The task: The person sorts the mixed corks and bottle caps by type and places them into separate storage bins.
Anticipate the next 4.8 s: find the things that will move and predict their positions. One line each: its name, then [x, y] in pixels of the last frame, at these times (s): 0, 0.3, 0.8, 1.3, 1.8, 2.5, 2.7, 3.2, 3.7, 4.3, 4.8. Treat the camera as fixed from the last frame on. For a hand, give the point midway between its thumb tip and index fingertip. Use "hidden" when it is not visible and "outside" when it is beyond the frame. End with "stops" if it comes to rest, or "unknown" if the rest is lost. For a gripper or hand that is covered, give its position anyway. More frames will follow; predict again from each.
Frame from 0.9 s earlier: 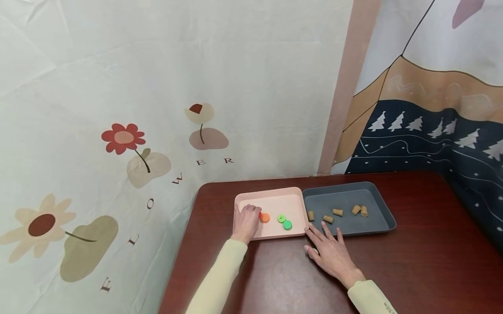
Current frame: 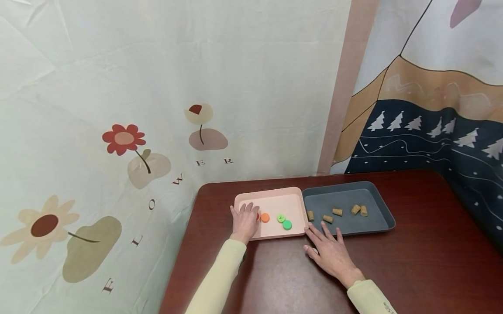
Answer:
silver-white bottle cap: hidden hidden [313, 254] [313, 254] [313, 254] [313, 254] [313, 254] [313, 253] [313, 253] [310, 253] [300, 251]
left hand: [251, 214] [252, 211] [257, 214] [270, 224] [291, 239] [312, 258] [314, 260] [315, 261] [310, 257] [306, 259] [299, 256]

